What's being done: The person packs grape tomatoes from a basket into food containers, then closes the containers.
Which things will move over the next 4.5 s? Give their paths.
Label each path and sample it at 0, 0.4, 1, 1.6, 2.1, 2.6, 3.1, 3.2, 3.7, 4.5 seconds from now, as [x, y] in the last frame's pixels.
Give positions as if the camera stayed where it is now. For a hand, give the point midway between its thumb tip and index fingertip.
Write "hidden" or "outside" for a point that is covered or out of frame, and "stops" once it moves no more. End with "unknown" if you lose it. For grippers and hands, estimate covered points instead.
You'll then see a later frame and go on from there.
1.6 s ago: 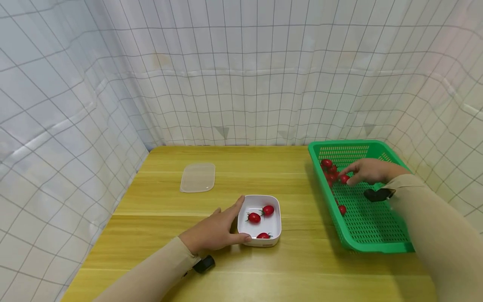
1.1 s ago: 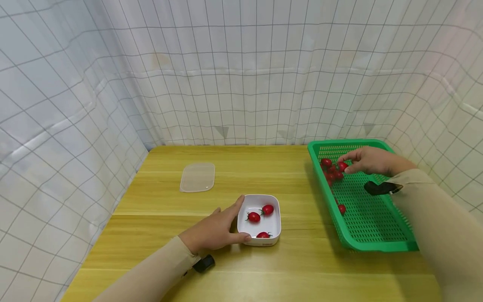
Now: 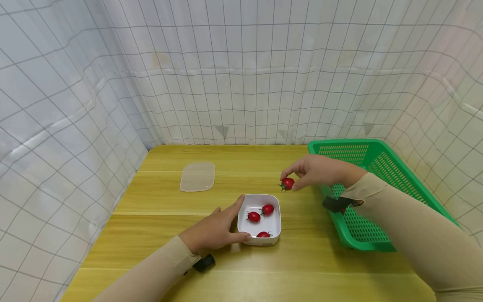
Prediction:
red grape tomato: [288, 183] [277, 191] [267, 198] [272, 224] stops
right hand: [279, 186] [268, 194] [258, 200] [258, 198] [283, 172] [321, 160] [333, 173] [332, 174] [332, 178] [332, 180]

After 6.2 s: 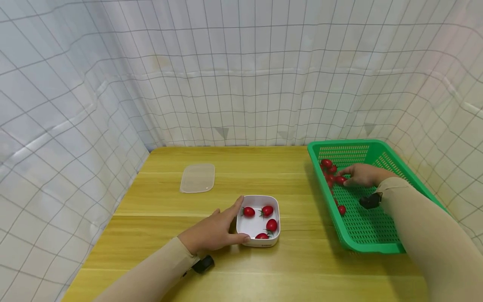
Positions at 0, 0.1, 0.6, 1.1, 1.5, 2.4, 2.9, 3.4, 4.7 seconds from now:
red grape tomato: [340, 180] [341, 180] [342, 178] [339, 162] [302, 167] [265, 198] [263, 200] [249, 222] [249, 222]
right hand: [333, 181] [333, 181] [334, 179] [328, 164] [293, 170] [257, 202] [255, 203] [254, 203] [351, 175]

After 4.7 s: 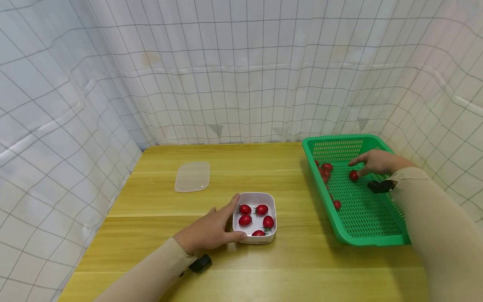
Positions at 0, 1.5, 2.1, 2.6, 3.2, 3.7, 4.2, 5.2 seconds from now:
red grape tomato: [354, 175] [352, 177] [352, 178] [349, 173] [338, 159] [302, 164] [276, 185] [262, 200]
right hand: [345, 171] [345, 179] [344, 180] [340, 175] [328, 161] [294, 166] [268, 188] [254, 204]

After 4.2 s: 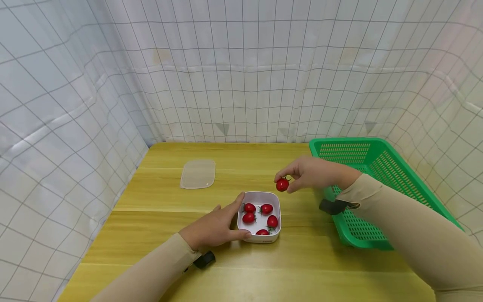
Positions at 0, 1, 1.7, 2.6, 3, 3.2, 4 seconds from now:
red grape tomato: [282, 185] [267, 199] [266, 201] [261, 221] stops
right hand: [273, 188] [259, 203] [258, 203] [295, 161] [328, 160] [329, 166] [322, 171]

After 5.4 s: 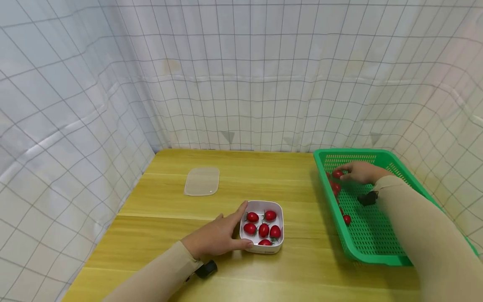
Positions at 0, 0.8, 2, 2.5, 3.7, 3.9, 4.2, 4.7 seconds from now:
red grape tomato: [337, 174] [320, 159] [268, 203] [254, 238] stops
right hand: [329, 175] [310, 161] [259, 205] [258, 208] [330, 185] stops

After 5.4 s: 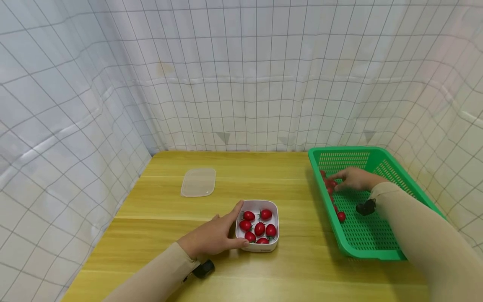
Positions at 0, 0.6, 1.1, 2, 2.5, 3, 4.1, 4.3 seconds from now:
red grape tomato: [331, 183] [331, 184] [331, 183] [335, 176] [330, 161] [289, 175] [262, 199] [260, 201]
right hand: [322, 185] [323, 185] [323, 185] [325, 178] [319, 163] [280, 177] [253, 201] [251, 204]

